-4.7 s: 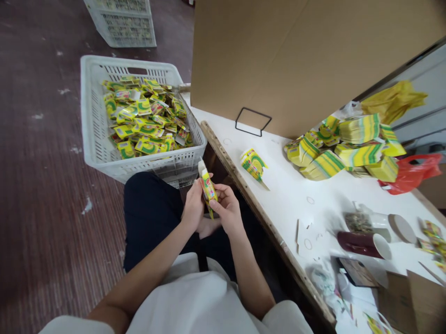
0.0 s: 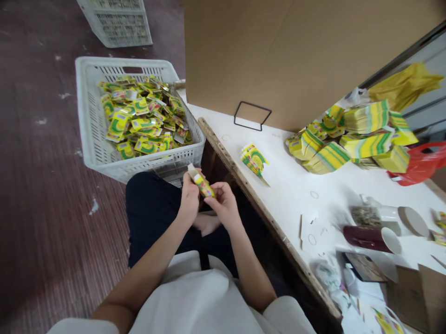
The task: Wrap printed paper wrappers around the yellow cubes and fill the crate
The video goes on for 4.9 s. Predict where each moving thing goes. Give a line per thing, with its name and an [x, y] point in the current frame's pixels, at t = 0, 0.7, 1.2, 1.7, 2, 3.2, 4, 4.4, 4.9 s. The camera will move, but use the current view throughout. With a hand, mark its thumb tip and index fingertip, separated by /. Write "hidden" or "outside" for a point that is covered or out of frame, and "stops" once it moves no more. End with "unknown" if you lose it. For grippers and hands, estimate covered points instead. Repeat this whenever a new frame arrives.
yellow-green printed carton: [202, 183] [211, 189] [218, 196] [215, 196] [216, 193] [214, 194] [168, 148] [144, 124] [144, 124]
yellow-green printed carton: [255, 161] [255, 161] [255, 161] [255, 161] [255, 161] [255, 161] [255, 161] [254, 158] [232, 163]
right hand: [202, 200]/[210, 190] [216, 196]/[214, 185] [219, 190]/[210, 178] [217, 197]/[212, 179] [219, 196]/[213, 182] [215, 200]/[214, 191] [256, 174]/[262, 166] [259, 174]/[263, 172] [238, 181]/[241, 178]

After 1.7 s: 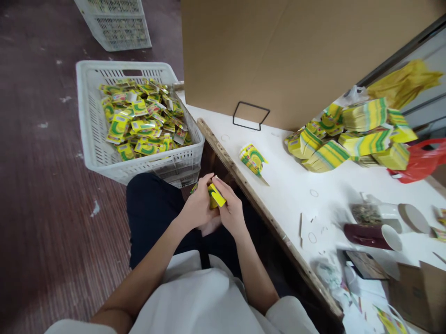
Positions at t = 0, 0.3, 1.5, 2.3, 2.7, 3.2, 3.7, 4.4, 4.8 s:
yellow-green printed carton: [215, 195] [216, 192] [214, 193] [169, 148] [145, 125] stops
yellow-green printed carton: [253, 159] [253, 159] [253, 159] [253, 159] [254, 158] [231, 162] [195, 184] [203, 183] [212, 175]
right hand: [217, 196]/[212, 178] [219, 196]/[213, 182] [215, 199]/[214, 191] [256, 173]/[262, 165] [259, 173]/[263, 171] [238, 180]/[241, 177] [205, 200]/[211, 194] [206, 197]/[212, 188] [226, 186]/[218, 182]

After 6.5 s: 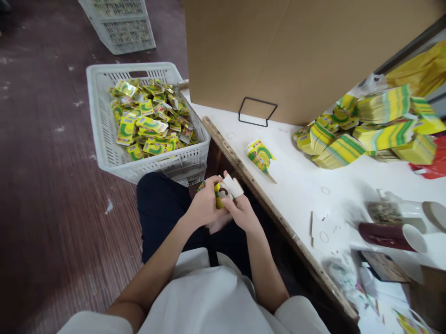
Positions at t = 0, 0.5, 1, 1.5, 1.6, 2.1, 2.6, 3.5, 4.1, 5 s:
left hand: [227, 205]/[221, 182] [219, 202]/[220, 181] [218, 203]/[220, 181] [218, 202]/[221, 181] [218, 202]/[221, 181] [220, 203]/[221, 180] [219, 203]/[221, 181] [219, 203]/[222, 180] [218, 203]/[221, 182] [216, 205]/[219, 177]
right hand: [222, 196]/[220, 173] [224, 192]/[225, 171] [216, 201]/[217, 176] [220, 198]/[214, 183] [217, 199]/[215, 180] [217, 199]/[217, 177] [218, 198]/[219, 176] [218, 198]/[218, 177] [220, 200]/[214, 188] [218, 203]/[210, 191]

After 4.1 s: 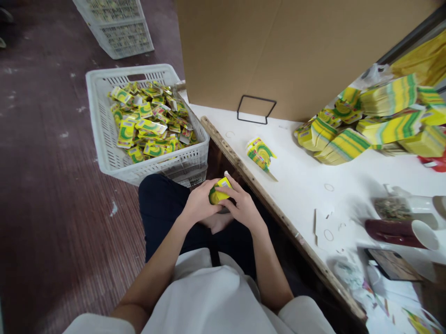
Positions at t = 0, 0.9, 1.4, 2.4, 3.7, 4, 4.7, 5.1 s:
yellow-green printed carton: [220, 190] [217, 193] [217, 188] [221, 187] [154, 149] stops
yellow-green printed carton: [261, 153] [261, 153] [261, 153] [261, 153] [197, 182] [191, 185] [205, 185] [215, 189]
left hand: [219, 203]/[221, 182] [217, 205]/[218, 177] [221, 198]/[214, 181] [227, 195]/[217, 179] [192, 181]/[209, 175] [181, 179]/[199, 178] [201, 179]/[201, 179] [222, 204]/[213, 176]
right hand: [220, 200]/[214, 188] [218, 203]/[210, 192] [222, 195]/[216, 189] [234, 183]/[232, 168] [206, 201]/[213, 197] [201, 207]/[210, 193] [219, 191]/[217, 190] [224, 193]/[215, 192]

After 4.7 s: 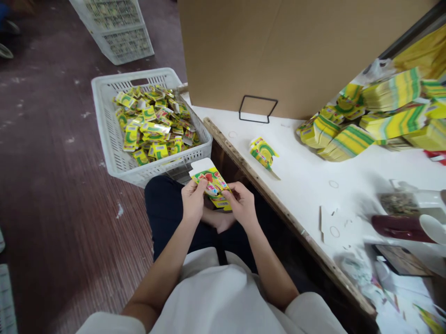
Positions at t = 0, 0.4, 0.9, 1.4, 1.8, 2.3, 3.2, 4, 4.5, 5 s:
yellow-green printed carton: [212, 184] [221, 187] [230, 197] [227, 187] [223, 191] [224, 188] [139, 107] stops
yellow-green printed carton: [263, 152] [263, 152] [263, 152] [263, 152] [263, 152] [263, 152] [266, 151] [198, 182] [205, 184] [205, 185]
left hand: [207, 178]/[207, 179] [228, 202]/[218, 176] [233, 204]/[233, 186] [219, 199]/[221, 180] [224, 202]/[222, 183] [226, 199]/[220, 178] [225, 193]/[214, 166] [196, 175]/[205, 176] unknown
right hand: [225, 190]/[222, 189] [230, 192]/[221, 190] [230, 191]/[223, 177] [231, 189]/[231, 169] [227, 198]/[221, 191] [234, 185]/[233, 169] [261, 167]/[271, 164] [204, 207]/[212, 187] [205, 205]/[213, 191] [208, 203]/[211, 193]

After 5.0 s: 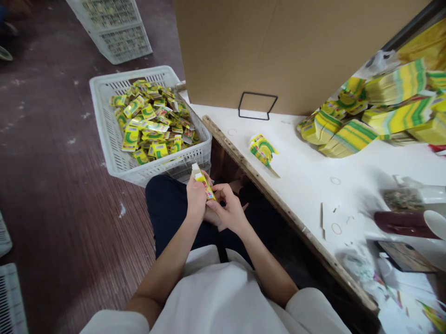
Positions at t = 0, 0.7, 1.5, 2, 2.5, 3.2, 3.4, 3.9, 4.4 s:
yellow-green printed carton: [203, 184] [205, 183] [206, 183] [207, 183] [208, 182] [219, 180] [221, 179] [225, 185] [229, 193]
left hand: [200, 171]/[205, 177] [208, 178]/[206, 177] [202, 172]/[207, 178] [204, 174]/[210, 179] unknown
right hand: [207, 201]/[210, 191] [208, 201]/[212, 191] [207, 202]/[211, 192] [208, 203]/[212, 193] [212, 197]/[214, 189] [230, 186]/[228, 189] [234, 184]/[228, 185] [233, 187]/[243, 167] [230, 186]/[222, 175]

